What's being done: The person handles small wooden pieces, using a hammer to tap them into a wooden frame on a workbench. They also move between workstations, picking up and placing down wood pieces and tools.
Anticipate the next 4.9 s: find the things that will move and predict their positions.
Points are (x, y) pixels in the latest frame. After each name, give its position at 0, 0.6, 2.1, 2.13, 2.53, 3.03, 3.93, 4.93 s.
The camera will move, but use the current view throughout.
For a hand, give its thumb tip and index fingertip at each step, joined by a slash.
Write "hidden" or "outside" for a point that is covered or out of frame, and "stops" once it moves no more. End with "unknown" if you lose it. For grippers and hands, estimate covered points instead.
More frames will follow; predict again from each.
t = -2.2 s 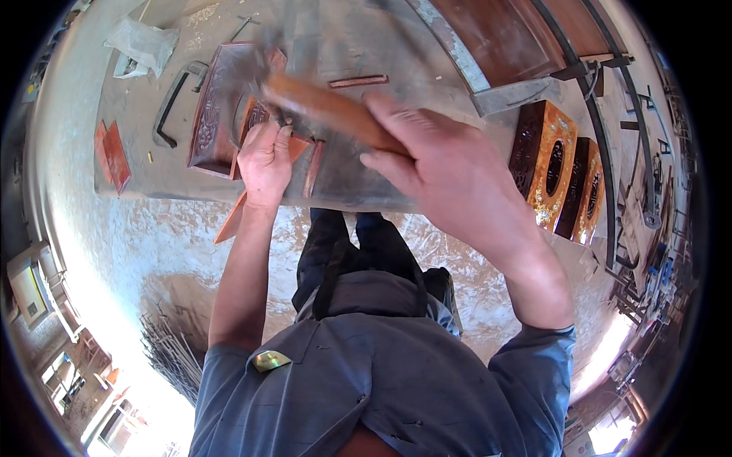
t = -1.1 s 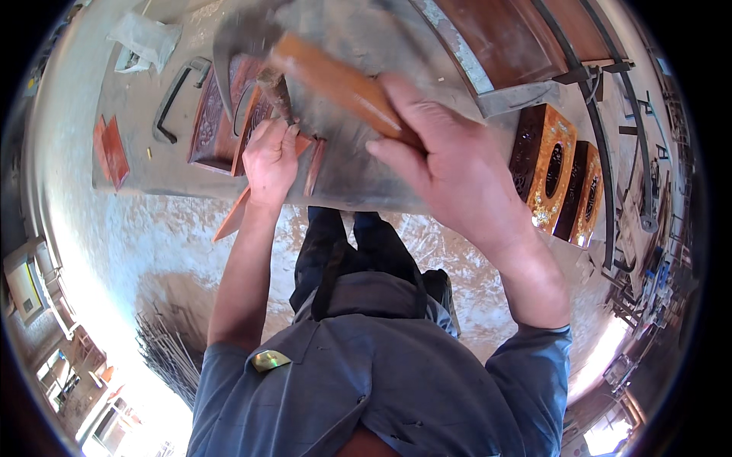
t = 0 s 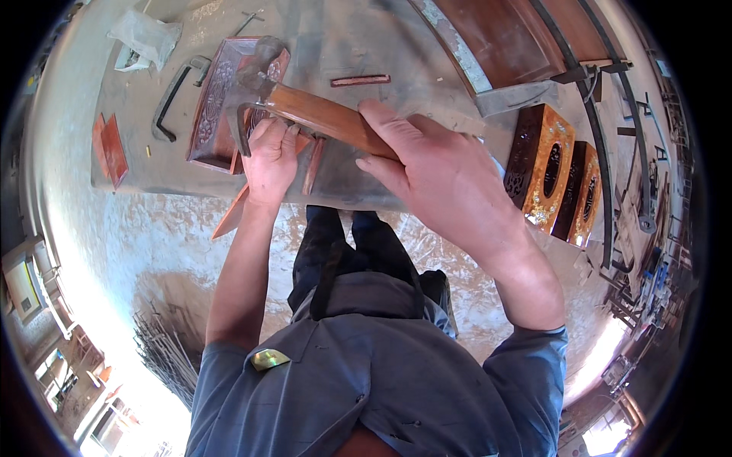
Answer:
claw hammer with wooden handle: (347, 125) (347, 121) (347, 130) (349, 131) (372, 120) (404, 143) (347, 139) (347, 139)
wood-handled chisel: hidden hidden hidden hidden (279, 117) (321, 149) (344, 182) (268, 200)
reddish wooden panel: (258, 185) (258, 185) (259, 186) (259, 186) (257, 185) (264, 192) (279, 197) (282, 229)
left hand: (290, 127)/(289, 118) (288, 126)/(289, 119) (293, 127)/(293, 125) (293, 127)/(293, 125) (294, 129)/(291, 132) (290, 169)/(280, 162) (300, 185)/(299, 165) (290, 177)/(302, 174)
right hand: (373, 163)/(374, 108) (371, 159)/(375, 109) (369, 168)/(374, 114) (370, 167)/(375, 115) (386, 155)/(403, 127) (414, 171)/(426, 148) (339, 208)/(345, 196) (264, 268)/(275, 246)

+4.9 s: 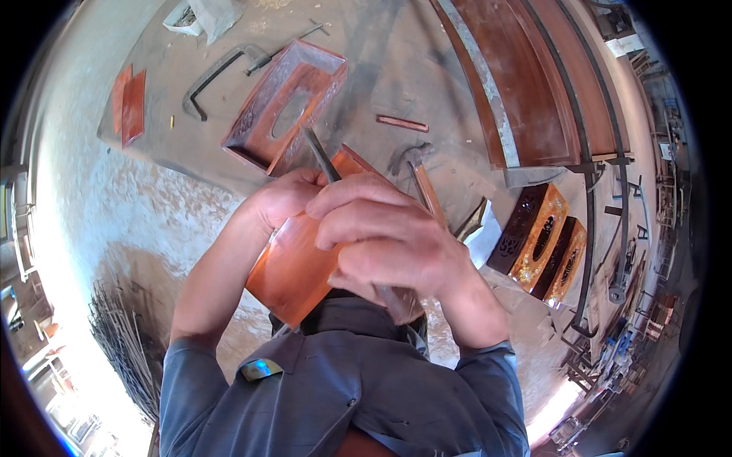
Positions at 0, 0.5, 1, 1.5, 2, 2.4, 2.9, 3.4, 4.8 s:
claw hammer with wooden handle: (428, 194) (428, 194) (428, 194) (428, 194) (428, 194) (428, 194) (428, 194) (426, 192) (461, 161)
wood-handled chisel: (357, 217) (410, 209) (412, 210) (455, 154) (400, 144) (391, 142) (373, 127) (330, 119) (331, 127)
reddish wooden panel: (311, 242) (330, 208) (318, 217) (289, 193) stops
narrow reddish wooden strip: (361, 161) (376, 184) (388, 197) hidden hidden hidden hidden hidden hidden
left hand: (333, 197)/(342, 196) (345, 210)/(343, 186) (349, 206)/(345, 171) (323, 176)/(320, 171) (323, 181)/(319, 179) (330, 179)/(325, 170) (353, 159)/(351, 149) (340, 154)/(339, 149) (339, 156)/(338, 152)
right hand: (332, 277)/(359, 260) (388, 180)/(387, 201) (385, 208)/(391, 214) (454, 129)/(436, 138) (395, 124)/(385, 134) (370, 129)/(368, 142) (347, 131)/(352, 130) (426, 218)/(438, 201) (439, 198)/(457, 143)

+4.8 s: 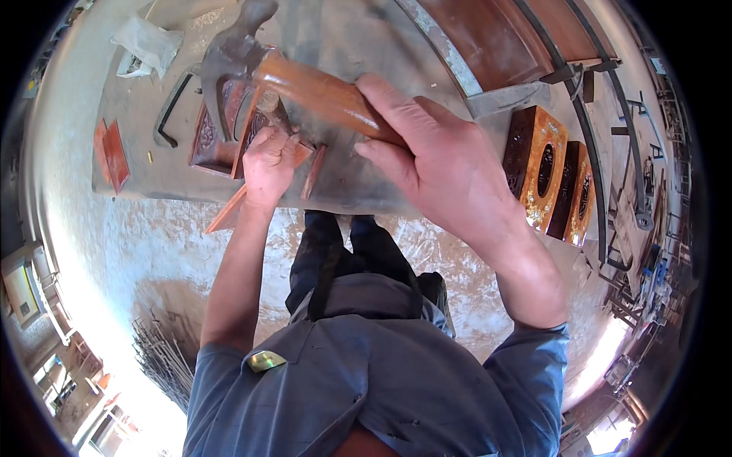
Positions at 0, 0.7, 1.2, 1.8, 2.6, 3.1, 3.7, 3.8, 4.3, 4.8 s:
claw hammer with wooden handle: (341, 101) (332, 125) (339, 137) (418, 150) (429, 169) stops
wood-handled chisel: (278, 114) (288, 133) (290, 139) (282, 133) (271, 157) (142, 156) (129, 119) (126, 116) (201, 152) (189, 170)
reddish wooden panel: (257, 189) (257, 189) (256, 189) (253, 193) (263, 214) (167, 216) (133, 169) stops
left hand: (294, 139)/(293, 136) (292, 139)/(294, 133) (290, 142)/(290, 135) (296, 148)/(291, 145) (265, 175)/(257, 165) (146, 171)/(144, 167) (127, 128)/(126, 124) (126, 124)/(125, 121) (201, 170)/(196, 164) (191, 212)/(189, 203)
right hand: (371, 151)/(366, 85) (364, 164)/(357, 112) (366, 168)/(358, 123) (422, 172)/(434, 162) (365, 177)/(371, 159) (410, 257)/(412, 246) (374, 318)/(364, 301) (360, 320)/(348, 303) (361, 307)/(350, 297) (377, 319)/(376, 310)

